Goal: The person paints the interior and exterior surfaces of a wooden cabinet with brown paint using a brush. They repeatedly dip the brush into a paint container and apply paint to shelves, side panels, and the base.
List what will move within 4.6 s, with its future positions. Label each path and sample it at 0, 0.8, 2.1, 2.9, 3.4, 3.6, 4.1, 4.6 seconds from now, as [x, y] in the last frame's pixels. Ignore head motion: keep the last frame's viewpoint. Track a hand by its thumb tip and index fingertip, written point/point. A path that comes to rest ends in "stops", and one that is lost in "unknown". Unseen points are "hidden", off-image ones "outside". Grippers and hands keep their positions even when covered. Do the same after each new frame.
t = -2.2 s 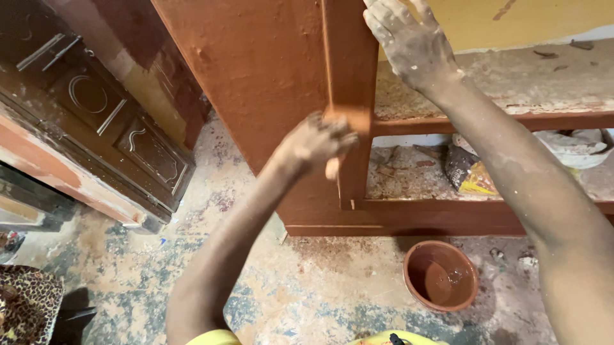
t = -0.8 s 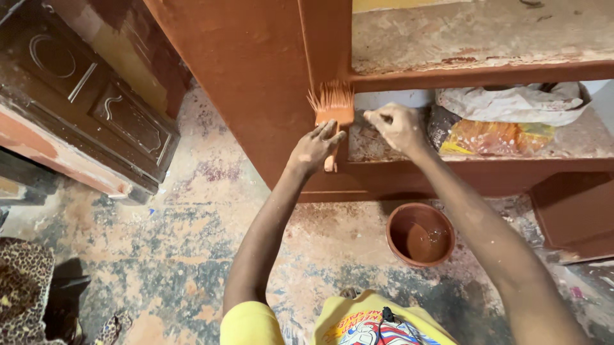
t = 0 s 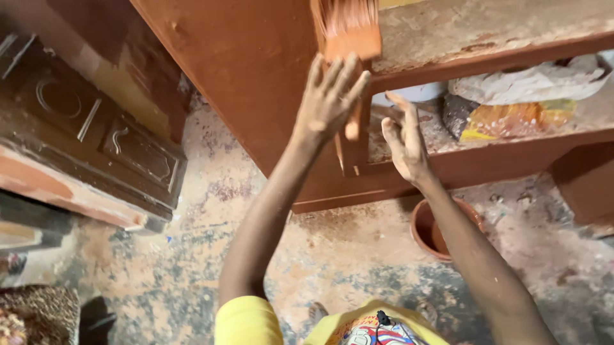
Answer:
paint-covered wide brush: [352, 48] [349, 166] [343, 157] [356, 143] [351, 143] [350, 141] [350, 137] [360, 26]
left hand: [349, 92]/[364, 66] [299, 127]/[290, 106] [304, 118]/[306, 108] [303, 98]/[299, 90] [301, 98]/[304, 95] [297, 98]/[300, 97] [297, 108]/[301, 107] [307, 110]/[312, 109]
right hand: [383, 127]/[389, 101] [354, 162]/[348, 158] [350, 150]/[343, 151] [356, 146]/[354, 136] [351, 147]/[348, 144] [356, 145]/[351, 147] [359, 147]/[349, 152] [361, 68]/[358, 57]

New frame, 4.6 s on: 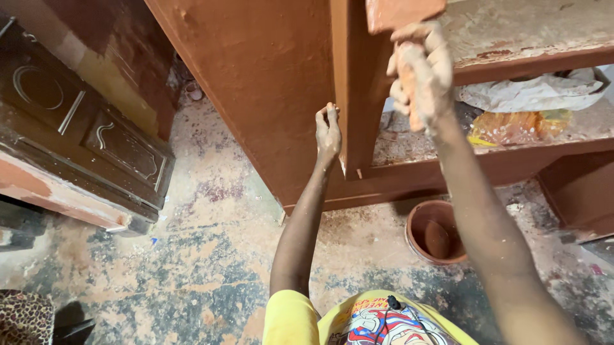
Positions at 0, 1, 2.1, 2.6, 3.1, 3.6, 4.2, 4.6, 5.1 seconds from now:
paint-covered wide brush: [407, 21] [377, 140] [389, 37] [368, 163] [435, 11] [366, 153] [374, 107] [379, 101] [371, 149]
left hand: [330, 107]/[332, 107] [329, 98]/[334, 90] [320, 89]/[328, 85] [321, 97]/[325, 93] [326, 107]/[333, 104] [316, 111]/[324, 108] [332, 115]/[338, 112] [327, 111]/[332, 109] [338, 132]/[338, 129]
right hand: [403, 63]/[401, 52] [377, 152]/[372, 150] [395, 79]/[392, 73] [372, 163]/[365, 163] [424, 44]/[433, 33] [372, 168]/[373, 152] [375, 134]/[379, 126] [386, 113]/[394, 122] [372, 177]/[372, 157]

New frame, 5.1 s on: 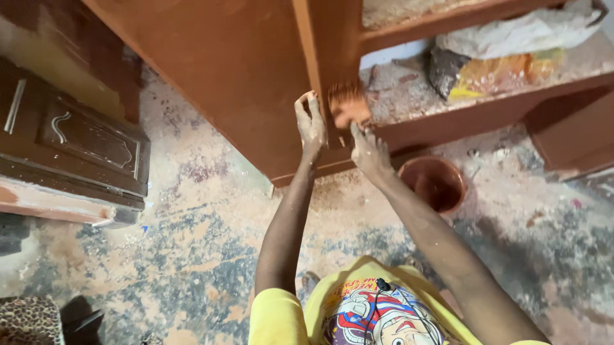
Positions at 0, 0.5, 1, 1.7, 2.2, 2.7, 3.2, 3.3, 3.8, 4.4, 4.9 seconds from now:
paint-covered wide brush: [351, 113] [384, 186] [398, 161] [399, 168] [403, 169] [414, 177] hidden hidden hidden [376, 151] [332, 151]
left hand: [313, 100]/[312, 97] [350, 155]/[355, 156] [365, 181]/[364, 177] [365, 159]/[364, 156] [374, 159]/[373, 157] [378, 152]/[376, 152] [353, 161]/[349, 159] [346, 158]/[344, 155] [376, 176]/[380, 181] [341, 164]/[341, 161] [327, 161]/[333, 157]
right hand: [357, 144]/[354, 122] [384, 198]/[386, 195] [405, 180]/[404, 170] [401, 162]/[402, 160] [400, 171]/[401, 171] [414, 168]/[413, 171] [412, 174]/[412, 176] [402, 186]/[402, 187] [385, 197]/[386, 196] [383, 162]/[383, 155] [344, 163]/[344, 156]

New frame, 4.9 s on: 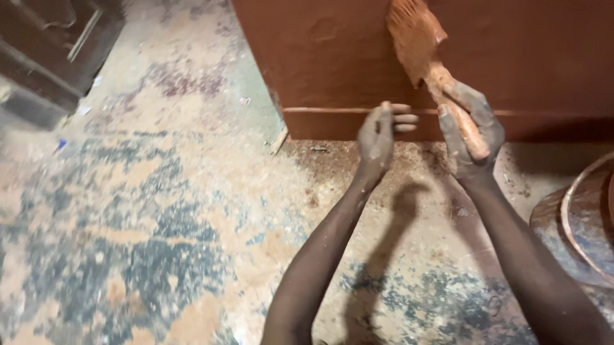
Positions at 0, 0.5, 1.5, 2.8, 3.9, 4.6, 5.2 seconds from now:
paint-covered wide brush: [427, 59] [470, 43] [272, 42] [284, 14] [297, 14] [506, 71] [410, 126]
left hand: [386, 105]/[403, 103] [478, 105]/[453, 70] [301, 83]/[271, 61] [322, 86]/[334, 70] [324, 83]/[343, 69] [455, 106]/[455, 78] [348, 103]/[365, 106]
right hand: [446, 111]/[455, 90] [478, 128]/[486, 73] [415, 105]/[408, 97] [455, 110]/[448, 106] [439, 110]/[432, 108] [498, 86]/[494, 84] [415, 141]/[423, 123]

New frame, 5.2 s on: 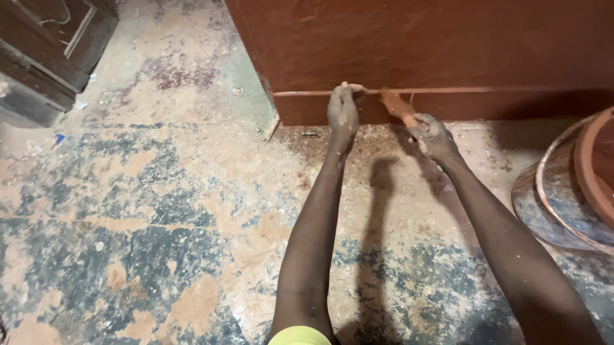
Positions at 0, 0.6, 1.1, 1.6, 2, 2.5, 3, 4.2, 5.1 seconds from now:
paint-covered wide brush: [402, 110] [517, 42] [461, 69] [465, 44] [500, 34] [481, 24] [424, 19] outside outside
left hand: [343, 88]/[359, 92] [349, 97]/[352, 90] [364, 94]/[365, 91] [366, 90]/[367, 84] [367, 76]/[367, 69] [439, 63]/[420, 38] [432, 71]/[421, 37] [369, 78]/[402, 54] [335, 70]/[360, 39]
right hand: [407, 123]/[414, 107] [487, 70]/[532, 26] [465, 90]/[473, 74] [457, 73]/[477, 35] [505, 65]/[510, 37] [466, 55]/[486, 33] [481, 51]/[433, 49] [437, 72]/[413, 84] [381, 73]/[364, 86]

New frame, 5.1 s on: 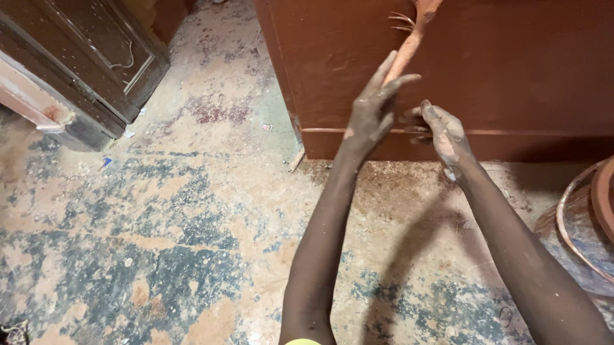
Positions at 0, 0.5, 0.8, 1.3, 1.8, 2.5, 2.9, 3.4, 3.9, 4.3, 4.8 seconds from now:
paint-covered wide brush: [418, 29] [283, 33] [395, 30] [305, 32] [327, 31] [463, 55] [467, 82] [428, 106] [331, 139] [422, 102] [304, 142]
left hand: [384, 100]/[410, 74] [313, 98]/[320, 66] [362, 95]/[381, 75] [321, 94]/[335, 68] [342, 90]/[356, 57] [455, 96]/[445, 56] [428, 108]/[421, 77] [408, 137]/[412, 142] [348, 156]/[345, 155] [410, 132]/[405, 127] [325, 158]/[322, 160]
right hand: [427, 102]/[409, 114] [419, 103]/[401, 114] [414, 102]/[397, 113] [422, 103]/[405, 114] [436, 104]/[418, 116] [444, 94]/[451, 70] [460, 103]/[487, 94] [404, 163]/[418, 126] [410, 167]/[410, 157] [411, 172]/[410, 159] [415, 173]/[417, 163]

